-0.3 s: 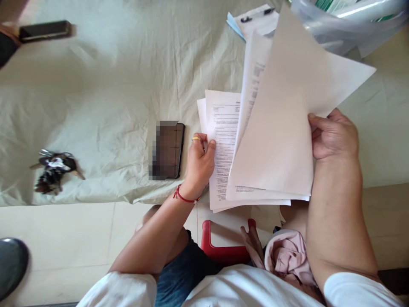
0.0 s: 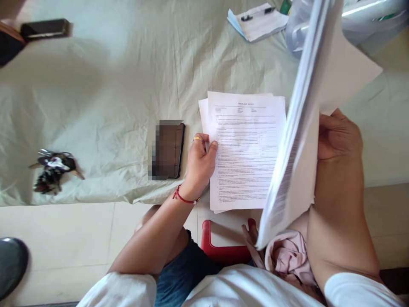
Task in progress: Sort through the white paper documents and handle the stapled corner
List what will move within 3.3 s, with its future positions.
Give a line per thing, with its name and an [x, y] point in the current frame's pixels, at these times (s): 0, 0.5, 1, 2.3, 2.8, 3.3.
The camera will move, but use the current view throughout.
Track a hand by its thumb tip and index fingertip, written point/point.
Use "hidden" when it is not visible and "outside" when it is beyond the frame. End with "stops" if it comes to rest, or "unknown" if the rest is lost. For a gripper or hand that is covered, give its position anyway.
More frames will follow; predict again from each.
stack of white paper documents: [268, 143] [267, 147] [269, 137] [259, 140] [263, 138] [266, 134]
right hand: [308, 116]/[320, 107] [309, 115]/[317, 105] [303, 118]/[312, 106] [290, 125]/[295, 115] [298, 122]/[303, 107] [304, 119]/[313, 103]

